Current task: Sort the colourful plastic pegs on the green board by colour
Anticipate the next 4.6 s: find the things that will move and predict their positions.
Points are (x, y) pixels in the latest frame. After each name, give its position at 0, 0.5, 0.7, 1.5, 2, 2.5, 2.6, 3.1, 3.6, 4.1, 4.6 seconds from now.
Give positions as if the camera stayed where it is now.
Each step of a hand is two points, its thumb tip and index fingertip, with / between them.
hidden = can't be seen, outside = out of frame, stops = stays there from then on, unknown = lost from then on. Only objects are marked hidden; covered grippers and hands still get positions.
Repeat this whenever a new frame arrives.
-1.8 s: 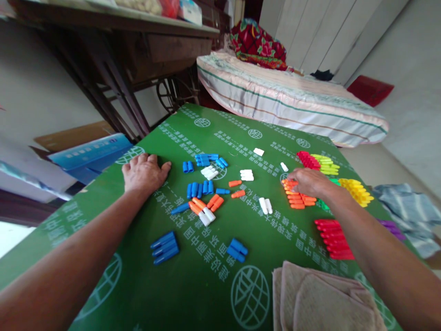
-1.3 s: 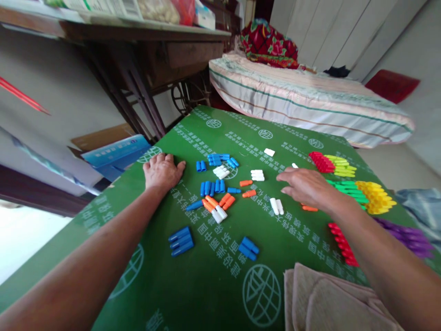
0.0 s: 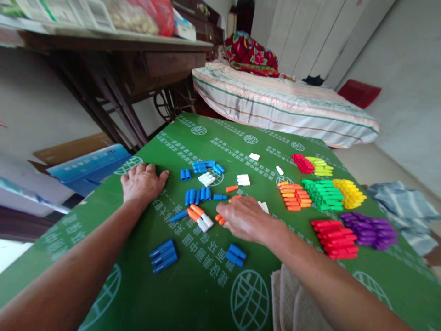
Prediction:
pair of orange pegs: (221, 218) (290, 195) (291, 195) (291, 193) hidden hidden hidden hidden hidden hidden hidden
single orange peg: (235, 198) (235, 198) (235, 198) (235, 198) (235, 198) (232, 202) (233, 205) (297, 204) (295, 204) (294, 204) hidden
right hand: (228, 221)/(226, 217) (291, 202)/(291, 195) (292, 202)/(293, 196) (295, 201)/(296, 200) (275, 199)/(276, 198) (239, 203)/(236, 206) (241, 204)/(237, 207) (297, 208)/(298, 208) (297, 207)/(298, 206) (301, 207)/(301, 208) (286, 204)/(299, 205)

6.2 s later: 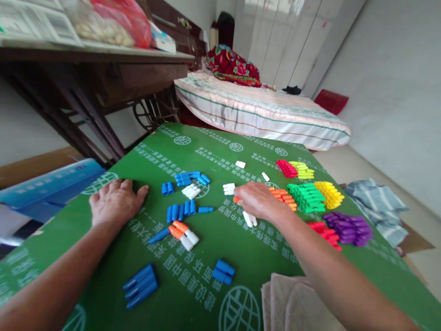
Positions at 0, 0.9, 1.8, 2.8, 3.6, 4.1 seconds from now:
single orange peg: (237, 199) (287, 197) hidden hidden hidden hidden
pair of orange pegs: (178, 230) (178, 230) (176, 234) (217, 209) (278, 194) (279, 194)
right hand: (248, 200)/(247, 202) (291, 199)/(287, 197) (172, 243)/(181, 238) (217, 219)/(215, 207) (284, 201)/(278, 200) (285, 201)/(276, 196)

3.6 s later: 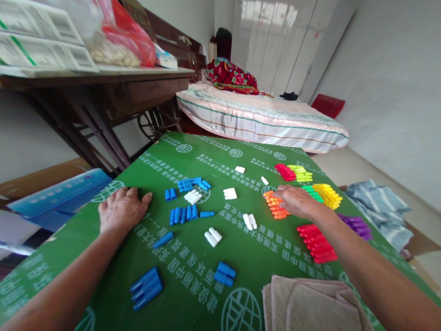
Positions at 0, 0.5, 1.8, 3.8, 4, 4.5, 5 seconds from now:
row of white pegs: (230, 193) (230, 193) (230, 193) hidden hidden (244, 188) (242, 188)
left hand: (151, 193)/(138, 193) (150, 193)/(138, 193) (163, 186)/(158, 185) unknown
right hand: (283, 203)/(277, 203) (283, 203)/(275, 199) (237, 249)/(244, 258) (239, 234)/(245, 236) unknown

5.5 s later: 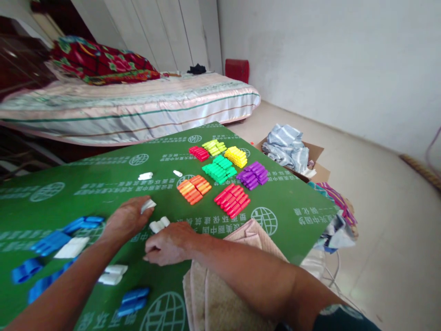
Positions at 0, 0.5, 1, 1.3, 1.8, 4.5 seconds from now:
row of white pegs: (148, 205) (149, 205) (145, 205) hidden hidden (180, 164)
left hand: (149, 207)/(146, 199) (151, 205)/(147, 198) (152, 205)/(149, 196) (163, 192)/(168, 182) (178, 184)/(176, 182) (182, 168)/(180, 166)
right hand: (140, 263)/(152, 261) (141, 262)/(152, 261) (142, 264)/(150, 265) (143, 266)/(148, 268) (146, 265)/(150, 272) unknown

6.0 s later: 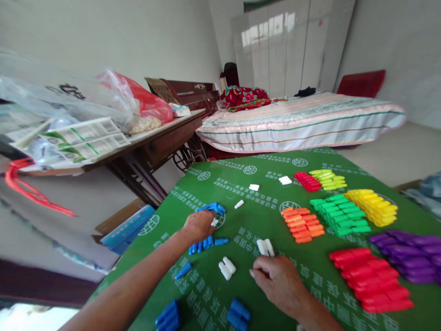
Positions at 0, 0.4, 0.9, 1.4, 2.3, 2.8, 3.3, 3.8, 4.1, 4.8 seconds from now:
cluster of white pegs: (214, 222) (242, 210) (274, 196) (276, 192) (289, 184) stops
pair of white pegs: (265, 247) (265, 247) (265, 247) (265, 247) (265, 247) (265, 247) (265, 247) (265, 247) (258, 235) (251, 232)
left hand: (213, 228)/(213, 221) (241, 216)/(243, 208) (279, 190)/(268, 190) (271, 197)/(276, 194) (291, 191)/(284, 184) (290, 190)/(284, 184) (256, 236)/(266, 228) (258, 256)/(268, 253) (260, 237)/(254, 242) (242, 231)/(262, 226)

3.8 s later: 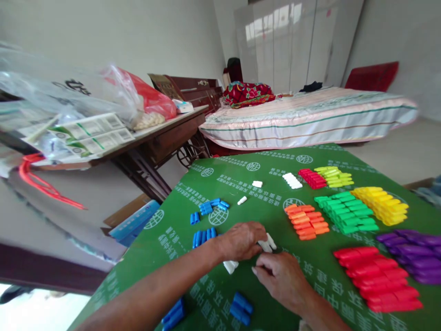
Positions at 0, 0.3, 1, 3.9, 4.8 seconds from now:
pair of white pegs: (267, 243) (260, 231) (253, 228) (286, 171) (288, 173)
left hand: (260, 252)/(270, 249) (262, 233)/(256, 238) (244, 227)/(265, 222) (284, 175)/(280, 173) (240, 202)/(239, 200)

